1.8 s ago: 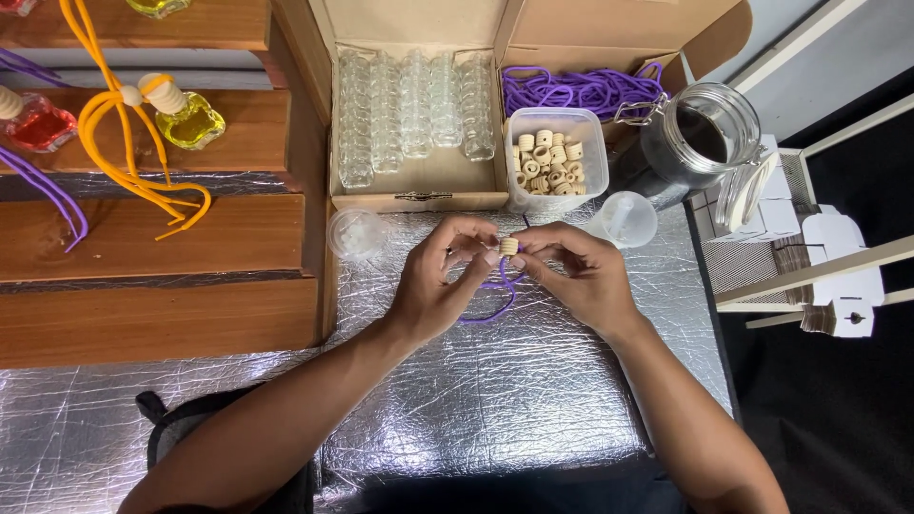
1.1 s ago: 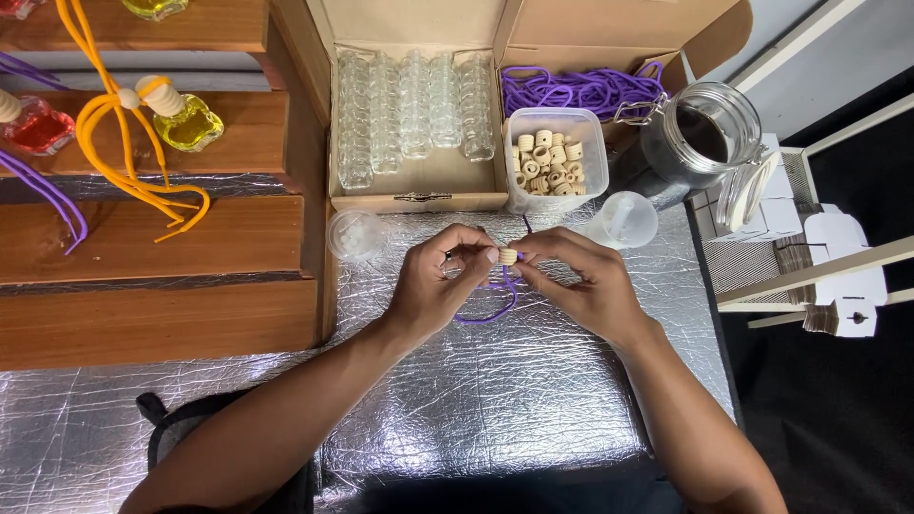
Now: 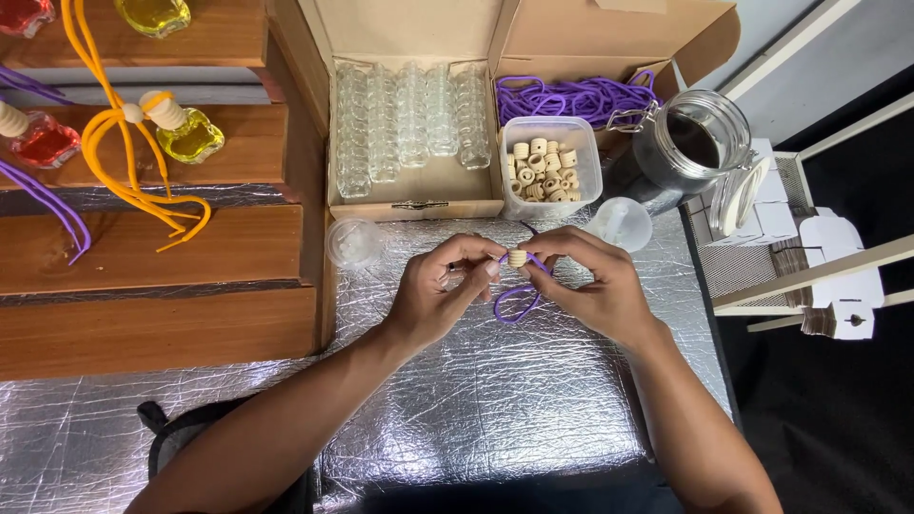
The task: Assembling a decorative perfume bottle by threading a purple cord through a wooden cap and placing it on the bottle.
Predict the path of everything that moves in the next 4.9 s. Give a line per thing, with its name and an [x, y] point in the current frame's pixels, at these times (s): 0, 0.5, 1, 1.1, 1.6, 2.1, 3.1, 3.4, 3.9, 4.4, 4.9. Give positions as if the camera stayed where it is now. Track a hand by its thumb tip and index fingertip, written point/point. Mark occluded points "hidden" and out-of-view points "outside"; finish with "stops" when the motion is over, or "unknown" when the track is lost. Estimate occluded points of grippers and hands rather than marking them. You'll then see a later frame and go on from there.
ribbed wooden cap: [517, 258] [526, 246] [536, 239] [538, 237] [543, 232] [541, 235] [542, 236] [536, 247] [509, 272] [510, 259] [471, 213]
purple cord: [520, 291] [526, 285] [533, 273] [533, 272] [523, 263] [522, 272] [521, 273] [521, 259] [515, 279] [505, 297] [474, 288]
left hand: [491, 271]/[500, 256] [489, 276]/[502, 248] [494, 298]/[510, 238] [497, 302]/[513, 238] [504, 322]/[522, 232] [511, 351]/[523, 240] [508, 358]/[523, 233] [498, 296]/[513, 238] [508, 289]/[507, 265] [508, 275]/[522, 247] [473, 218]/[476, 196]
right hand: [527, 271]/[522, 249] [531, 262]/[529, 236] [541, 252]/[541, 226] [541, 249]/[543, 224] [548, 245]/[550, 220] [546, 247]/[548, 222] [548, 249]/[550, 224] [538, 262]/[543, 234] [516, 294]/[510, 269] [531, 264]/[475, 254] [474, 335]/[457, 355]

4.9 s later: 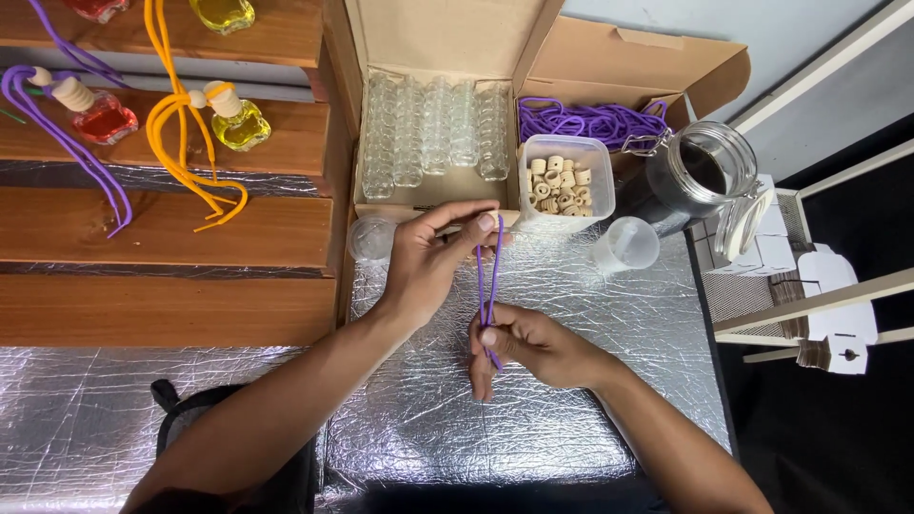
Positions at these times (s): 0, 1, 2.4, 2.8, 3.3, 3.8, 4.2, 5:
ribbed wooden cap: [491, 218] [519, 262] [537, 252] [539, 252] [541, 249] stops
purple cord: [488, 290] [502, 316] [516, 304] [518, 304] [523, 300] stops
left hand: [494, 223]/[496, 203] [519, 264]/[523, 251] [509, 291]/[526, 250] [509, 294]/[527, 252] [510, 300]/[528, 249] [510, 304]/[530, 253] stops
right hand: [485, 335]/[467, 353] [526, 281]/[524, 243] [536, 265]/[536, 241] [537, 264]/[537, 240] [540, 260]/[540, 236] [543, 256]/[543, 234] [540, 256]/[541, 233] [546, 253]/[549, 232]

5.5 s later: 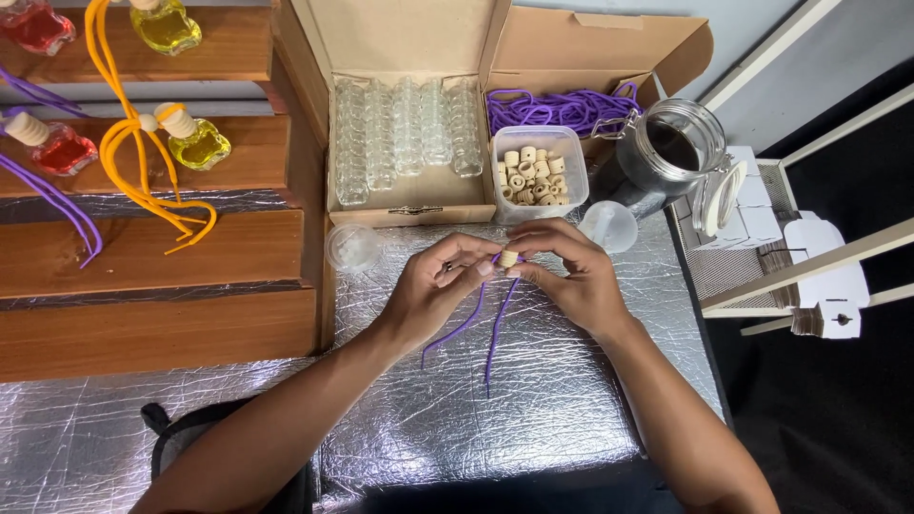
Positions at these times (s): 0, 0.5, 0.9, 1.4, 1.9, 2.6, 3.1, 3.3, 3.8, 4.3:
ribbed wooden cap: [508, 258] [514, 276] [505, 266] [495, 260] [479, 235] [469, 227] [470, 221] [469, 220] [483, 234] [504, 252]
purple cord: [496, 311] [503, 317] [505, 326] [496, 333] [484, 304] [471, 306] [469, 298] [470, 299] [473, 303] [479, 313]
left hand: [489, 268]/[499, 247] [506, 286]/[517, 262] [506, 284]/[514, 249] [495, 269]/[499, 239] [484, 237]/[491, 210] [475, 226]/[476, 205] [472, 221]/[475, 203] [470, 219]/[472, 202] [487, 234]/[488, 215] [494, 255]/[494, 247]
right hand: [509, 267]/[508, 241] [537, 252]/[500, 248] [521, 268]/[488, 272] [498, 294]/[475, 296] [480, 310]/[460, 315] [465, 343]/[446, 353] [465, 368]/[447, 379] [467, 368]/[449, 379] [490, 297]/[462, 292] [502, 265]/[502, 238]

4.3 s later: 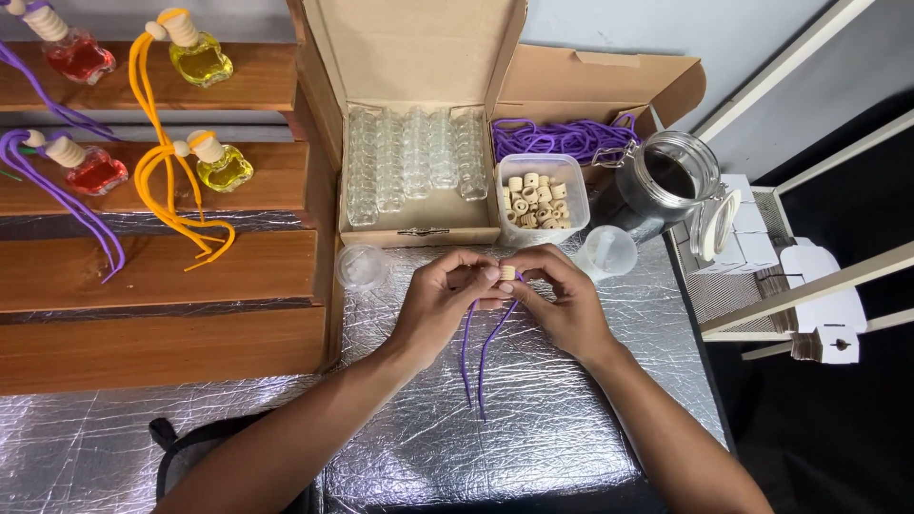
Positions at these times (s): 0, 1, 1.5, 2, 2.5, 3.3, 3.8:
ribbed wooden cap: [507, 273] [516, 264] [504, 287] [509, 281] [505, 283] [472, 239] [474, 239]
purple cord: [483, 331] [491, 324] [485, 338] [487, 333] [493, 340] [476, 313] [473, 317]
left hand: [497, 275]/[497, 267] [498, 291]/[504, 263] [502, 286]/[496, 255] [502, 282]/[506, 271] [503, 282]/[504, 277] [465, 237]/[465, 226] [466, 236]/[466, 225]
right hand: [505, 285]/[505, 259] [515, 275]/[515, 252] [499, 294]/[499, 266] [528, 267]/[480, 279] [515, 277]/[482, 285] [477, 361]/[462, 376] [473, 379]/[460, 391]

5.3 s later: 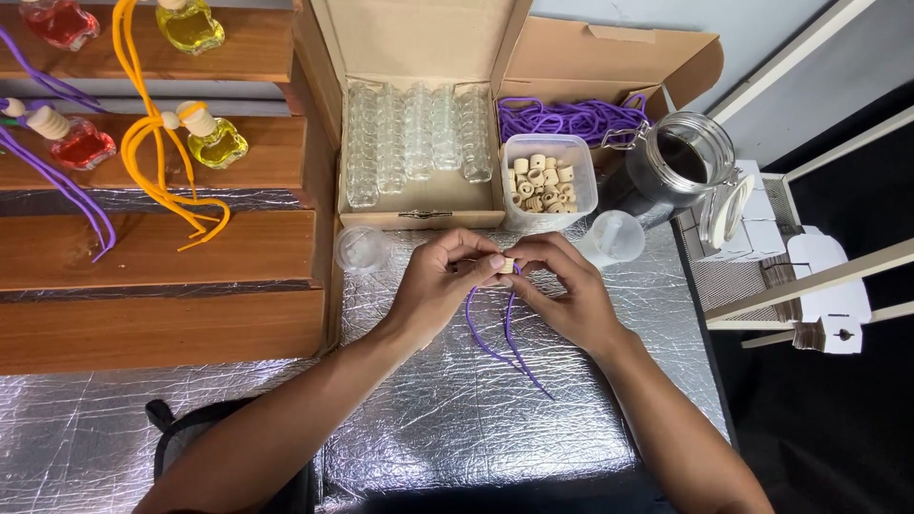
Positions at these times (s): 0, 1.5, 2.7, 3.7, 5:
ribbed wooden cap: [506, 266] [520, 254] [491, 238] [481, 218] [489, 214]
purple cord: [504, 323] [515, 315] [507, 288] [480, 302] [484, 301]
left hand: [501, 260]/[496, 251] [499, 270]/[507, 249] [492, 244]/[495, 222] [483, 220]/[485, 198] [494, 213]/[489, 193]
right hand: [506, 280]/[505, 250] [522, 264]/[523, 242] [501, 287]/[480, 310] [474, 380]/[454, 392] [474, 389]/[448, 399]

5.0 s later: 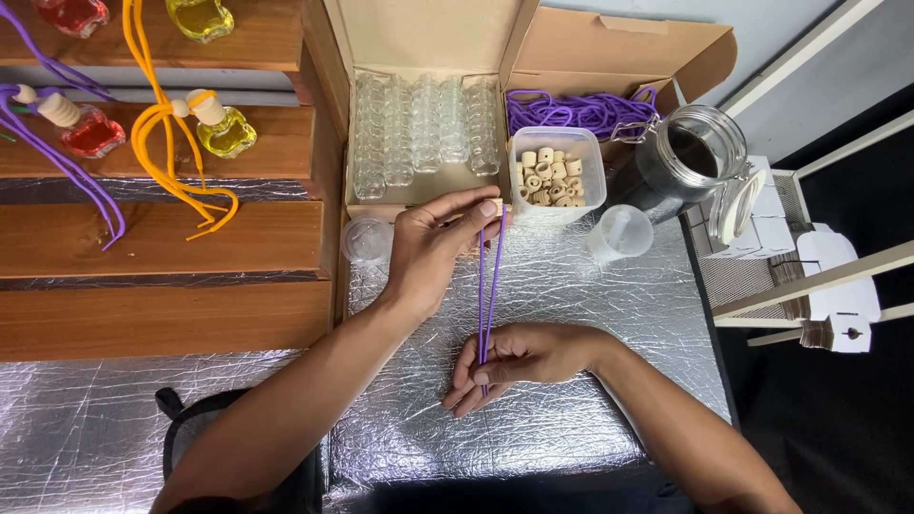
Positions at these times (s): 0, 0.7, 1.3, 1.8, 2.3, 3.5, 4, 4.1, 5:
ribbed wooden cap: [494, 207] [490, 204] [518, 228] [544, 256] [529, 246] [519, 249] stops
purple cord: [488, 294] [487, 294] [495, 281] [494, 307] [496, 251] [532, 280] [522, 276] [523, 268] [514, 277]
left hand: [499, 206]/[495, 187] [494, 200]/[492, 180] [519, 235]/[525, 207] [536, 269]/[532, 255] [508, 324]/[533, 336] [511, 308]/[524, 306] [516, 287]/[523, 273] [517, 284]/[524, 265] [509, 259]/[517, 253]
right hand: [477, 383]/[451, 392] [478, 382]/[452, 395] [514, 291]/[479, 278] [542, 270]/[540, 238] [530, 253]/[526, 228] [557, 249]/[538, 242] [530, 274]/[524, 266] [546, 260]/[544, 253] [513, 279]/[511, 276]

